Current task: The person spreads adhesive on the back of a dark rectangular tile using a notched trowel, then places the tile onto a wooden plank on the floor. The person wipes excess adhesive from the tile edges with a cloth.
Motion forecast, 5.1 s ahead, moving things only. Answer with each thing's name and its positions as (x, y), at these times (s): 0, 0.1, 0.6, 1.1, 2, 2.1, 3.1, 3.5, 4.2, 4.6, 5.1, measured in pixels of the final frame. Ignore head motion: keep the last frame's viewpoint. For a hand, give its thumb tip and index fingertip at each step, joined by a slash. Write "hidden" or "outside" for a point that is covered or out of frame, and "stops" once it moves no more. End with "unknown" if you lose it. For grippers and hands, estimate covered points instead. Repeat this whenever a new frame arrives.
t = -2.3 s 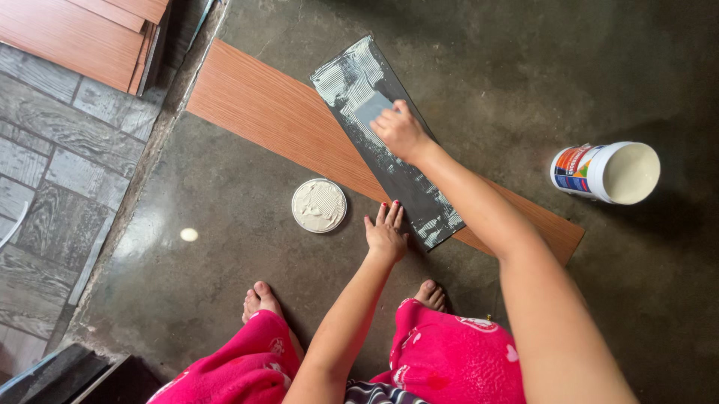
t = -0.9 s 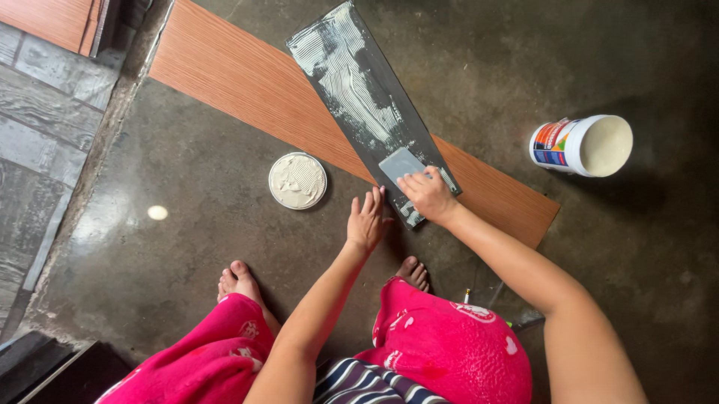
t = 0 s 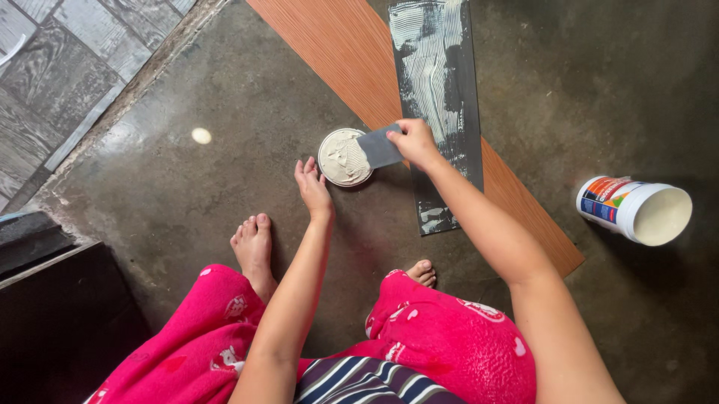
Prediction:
gray notched trowel: (382, 146) (382, 149) (375, 169) (366, 169) (378, 146) (400, 140) (445, 127) (452, 182) (450, 168) (459, 232) (470, 89)
left hand: (310, 171)/(299, 160) (307, 169)/(299, 160) (300, 171)/(298, 162) (297, 170)/(299, 160) (297, 172)/(299, 164) (297, 172)/(296, 163) (415, 233)/(429, 208) (406, 233)/(427, 206) (403, 217)/(413, 197) (403, 220)/(416, 199) (403, 217)/(419, 192)
right hand: (387, 133)/(386, 134) (391, 137)/(389, 136) (385, 159)/(381, 159) (378, 160)/(374, 159) (400, 146)/(397, 144) (424, 141)/(424, 142) (437, 147)/(436, 133) (448, 203)/(445, 188) (443, 192)/(442, 180) (451, 259)/(450, 243) (463, 106)/(462, 98)

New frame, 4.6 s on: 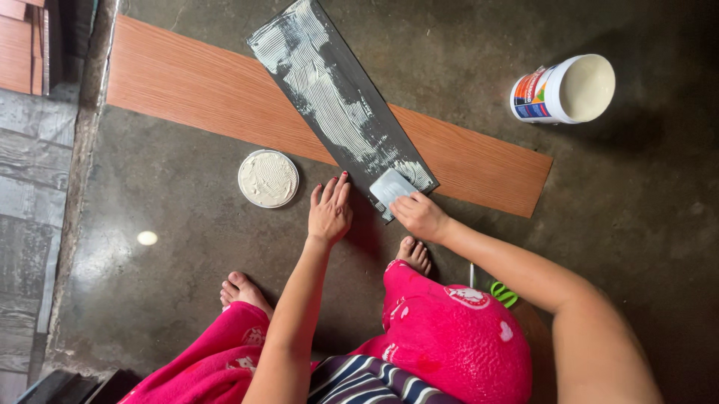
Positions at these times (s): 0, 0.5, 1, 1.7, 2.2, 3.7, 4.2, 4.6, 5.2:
gray notched trowel: (393, 190) (317, 64) (387, 154) (238, 164) (251, 170) (307, 129) (325, 65) (318, 57) (368, 131)
round white adhesive tub lid: (268, 178) (268, 178) (268, 178) (268, 178) (274, 172) (288, 169) stops
left hand: (347, 206)/(347, 182) (344, 204)/(344, 175) (345, 203)/(344, 174) (309, 205)/(284, 197) (281, 215)/(275, 205) (272, 210)/(263, 205) (336, 194)/(333, 172) (343, 203)/(336, 179) (345, 202)/(335, 178)
right hand: (400, 217)/(391, 204) (321, 82)/(316, 76) (392, 174)/(381, 164) (253, 186)/(245, 179) (261, 200)/(252, 187) (312, 112)/(310, 114) (332, 65)/(324, 64) (333, 74)/(322, 70) (373, 158)/(366, 146)

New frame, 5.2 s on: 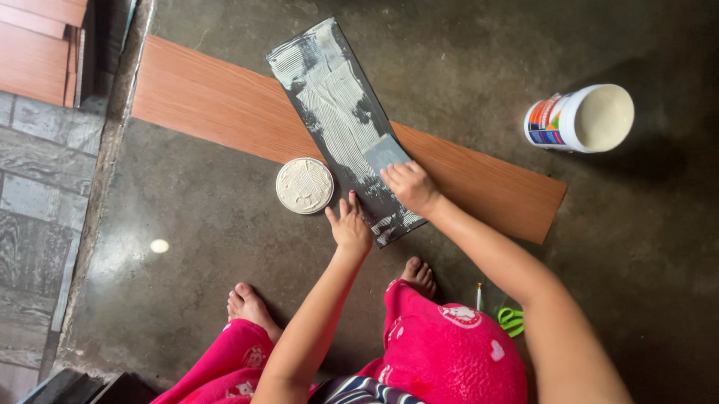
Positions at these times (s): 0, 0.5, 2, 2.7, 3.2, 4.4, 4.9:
gray notched trowel: (388, 157) (368, 114) (336, 78) (417, 211) (336, 85) (392, 192) (357, 177)
left hand: (363, 223)/(354, 199) (363, 227)/(358, 203) (367, 231)/(362, 203) (366, 231)/(361, 203) (376, 229)/(368, 205) (366, 216)/(349, 198) (275, 196)/(274, 190)
right hand: (392, 183)/(385, 171) (371, 136)/(364, 125) (339, 104)/(332, 93) (424, 231)/(414, 219) (334, 102)/(329, 96) (399, 217)/(388, 204) (362, 169)/(364, 167)

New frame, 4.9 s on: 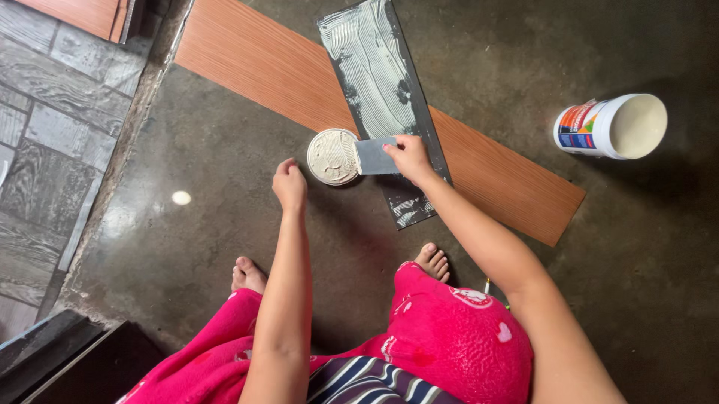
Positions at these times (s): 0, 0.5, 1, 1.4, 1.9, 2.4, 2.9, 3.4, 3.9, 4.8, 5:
gray notched trowel: (377, 156) (377, 153) (386, 144) (400, 139) (414, 143) (434, 128) (432, 134) (424, 138) (430, 146) (533, 216) (529, 197)
round white adhesive tub lid: (335, 156) (330, 151) (346, 127) (370, 112) (384, 115) (380, 120) (391, 135) (389, 138) (396, 128) (540, 90) (540, 90)
left hand: (292, 166)/(290, 161) (302, 147)/(313, 151) (326, 131)/(331, 134) (369, 126)/(368, 130) (378, 133)/(377, 138) (366, 134)/(367, 138) (370, 138)/(374, 142) (378, 138)/(379, 143) (379, 137)/(381, 142) (506, 68)/(502, 57) (375, 84)/(375, 79)
right hand: (384, 148)/(386, 147) (387, 142)/(384, 142) (395, 137)/(395, 136) (410, 132)/(407, 128) (433, 137)/(427, 133) (457, 131)/(452, 128) (446, 125)/(442, 122) (435, 132)/(434, 129) (453, 141)/(446, 135) (553, 229)/(549, 220) (548, 210)/(542, 199)

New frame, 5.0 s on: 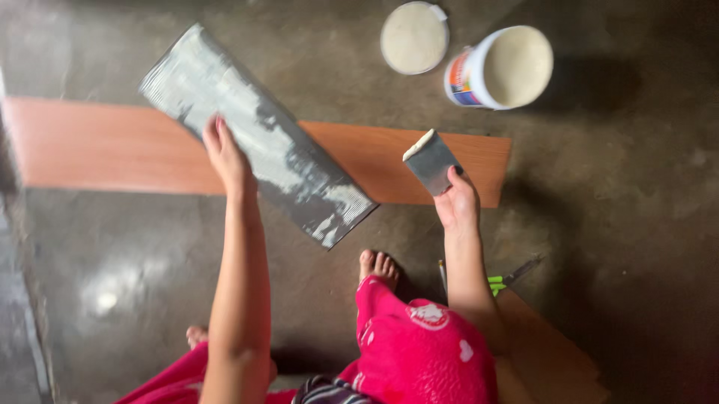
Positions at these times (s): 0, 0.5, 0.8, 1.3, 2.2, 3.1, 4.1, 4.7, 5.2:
gray notched trowel: (433, 163) (387, 176) (321, 177) (291, 192) (325, 226) (283, 181) (248, 169) (269, 170) (228, 164)
dark rectangular tile with adhesive: (258, 140) (274, 137) (268, 133) (265, 137) (264, 139) (256, 136) (266, 142) (242, 150) (233, 154)
left hand: (220, 124)/(222, 116) (279, 191)/(282, 193) (276, 183)/(281, 175) (266, 181)/(278, 173) (264, 183)/(274, 172) (267, 184)/(278, 173) (274, 191)/(270, 170) (254, 192)/(259, 174) (226, 197)/(238, 172)
right hand: (453, 169)/(446, 158) (405, 177)/(398, 163) (345, 183)/(338, 173) (311, 211)/(294, 204) (345, 245)/(326, 239) (298, 195)/(284, 191) (260, 186)/(247, 178) (294, 182)/(271, 178) (248, 169)/(229, 169)

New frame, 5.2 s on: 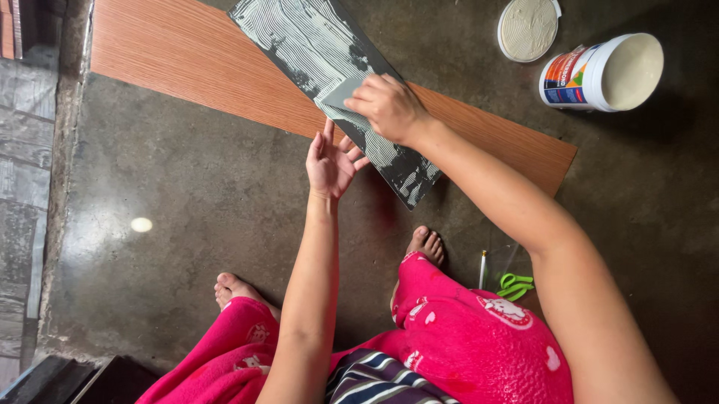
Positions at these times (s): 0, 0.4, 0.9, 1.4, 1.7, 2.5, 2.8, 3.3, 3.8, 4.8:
gray notched trowel: (348, 95) (338, 90) (351, 98) (363, 105) (409, 100) (416, 105) (423, 102) (448, 115) (452, 111) (455, 109)
dark rectangular tile with adhesive: (336, 90) (330, 86) (330, 83) (338, 86) (342, 86) (348, 94) stops
left hand: (319, 133)/(335, 110) (313, 134)/(327, 109) (317, 139)/(315, 117) (325, 136)/(308, 118) (357, 152)/(338, 124) (370, 171)/(337, 131) (347, 168)/(306, 149) (322, 154)/(332, 150) (332, 144)/(343, 145) (338, 159)/(353, 156)
right hand: (366, 107)/(348, 100) (360, 101)/(344, 96) (314, 107)/(318, 105) (382, 106)/(372, 110) (436, 107)/(425, 101) (442, 112)/(431, 105) (448, 112)/(440, 105) (467, 116)/(461, 107) (473, 113)/(465, 103) (476, 112)/(470, 101)

